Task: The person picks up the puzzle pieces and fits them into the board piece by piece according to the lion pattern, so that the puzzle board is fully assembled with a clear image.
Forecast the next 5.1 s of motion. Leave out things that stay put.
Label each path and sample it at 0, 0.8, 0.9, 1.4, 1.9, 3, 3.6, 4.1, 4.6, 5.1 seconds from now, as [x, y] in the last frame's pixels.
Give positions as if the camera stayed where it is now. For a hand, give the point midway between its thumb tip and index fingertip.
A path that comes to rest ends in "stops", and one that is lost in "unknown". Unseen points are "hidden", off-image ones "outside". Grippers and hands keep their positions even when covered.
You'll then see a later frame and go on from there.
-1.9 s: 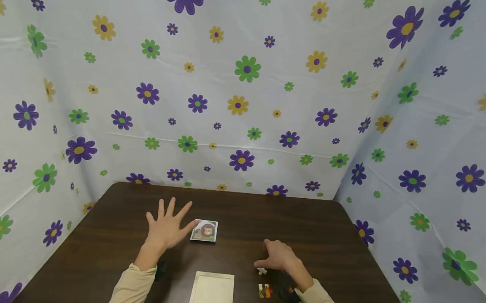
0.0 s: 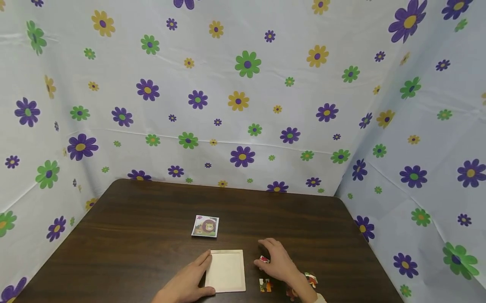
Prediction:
white puzzle piece with pink patch: [264, 261] [262, 259] [263, 258] [243, 249] [226, 259] hidden hidden [214, 257] stops
right hand: [255, 255] [260, 264] [259, 262] [243, 250] [224, 259] [214, 269] [211, 271] [213, 267] stops

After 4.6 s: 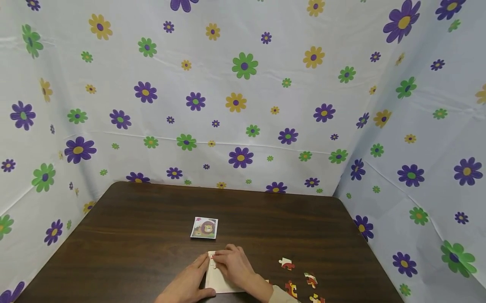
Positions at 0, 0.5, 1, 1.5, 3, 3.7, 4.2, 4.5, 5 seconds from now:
white puzzle piece with brown mane top: [286, 263] [286, 263] [286, 263] [286, 263] [284, 251] [256, 236] [234, 251] [229, 253] [226, 257]
right hand: [212, 265] [210, 266] [211, 267] [228, 247] [282, 257] [257, 241] [232, 253] [227, 255] [226, 257]

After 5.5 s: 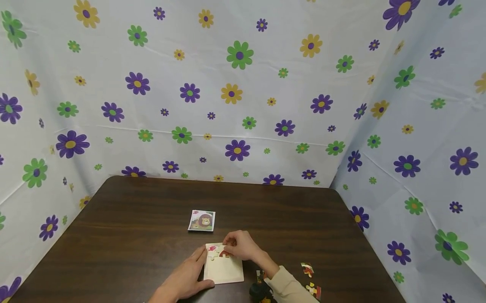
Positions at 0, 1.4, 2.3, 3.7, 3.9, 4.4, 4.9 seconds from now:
right hand: [223, 251] [215, 259] [218, 257] [262, 224] [282, 238] [302, 258] [305, 264]

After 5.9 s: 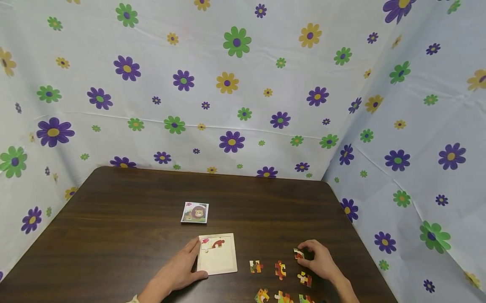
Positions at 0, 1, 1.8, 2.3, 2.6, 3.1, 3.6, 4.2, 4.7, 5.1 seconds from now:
puzzle piece with green leaves and brown mane edge: [299, 254] [261, 233] [229, 241] stops
right hand: [298, 258] [262, 230] [228, 241] [227, 238] [224, 243] stops

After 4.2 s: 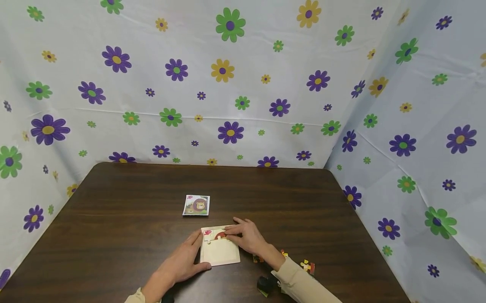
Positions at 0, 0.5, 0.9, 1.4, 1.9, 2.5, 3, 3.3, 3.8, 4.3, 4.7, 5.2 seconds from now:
orange, green and white puzzle piece: [258, 258] [258, 258] [258, 258] [258, 258] [258, 258] [258, 258] [258, 258] [258, 258] [258, 254] [242, 238] [218, 242] [210, 244]
right hand: [224, 238] [224, 236] [224, 236] [226, 236] [225, 237] [226, 237] [250, 198] [251, 244] [257, 259] [239, 239] [214, 242] [208, 244]

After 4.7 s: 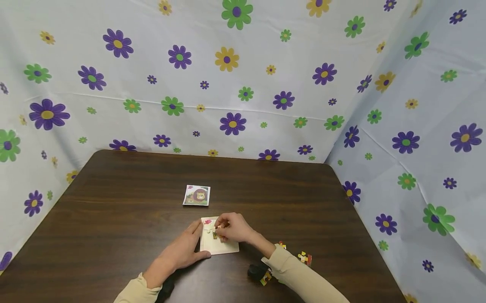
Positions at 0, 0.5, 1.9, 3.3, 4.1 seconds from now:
right hand: [215, 233] [208, 235] [204, 239] [206, 234] [208, 229]

